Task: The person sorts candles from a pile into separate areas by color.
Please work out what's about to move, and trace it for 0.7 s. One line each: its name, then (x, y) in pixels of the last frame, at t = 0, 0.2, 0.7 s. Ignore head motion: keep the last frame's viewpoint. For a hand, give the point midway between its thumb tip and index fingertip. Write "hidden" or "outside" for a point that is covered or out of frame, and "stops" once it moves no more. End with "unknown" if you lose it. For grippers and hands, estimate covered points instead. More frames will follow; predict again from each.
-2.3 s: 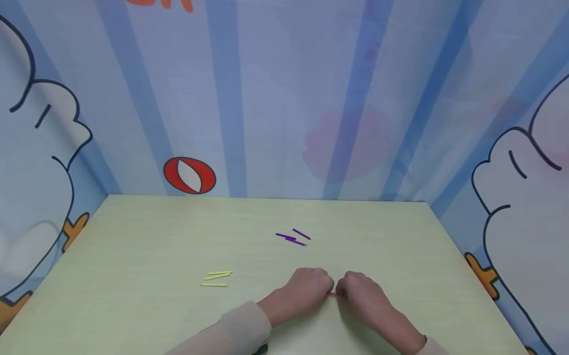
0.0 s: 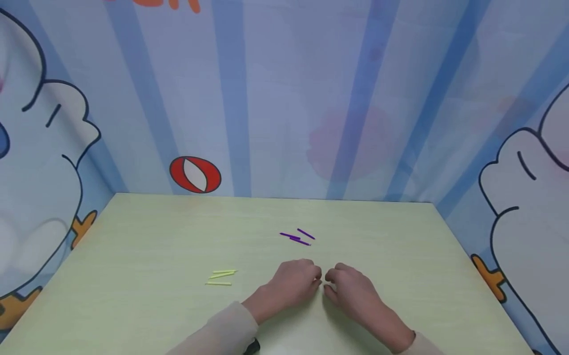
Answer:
left hand: (313, 273) (309, 270) (289, 269)
right hand: (323, 278) (320, 278) (306, 276)

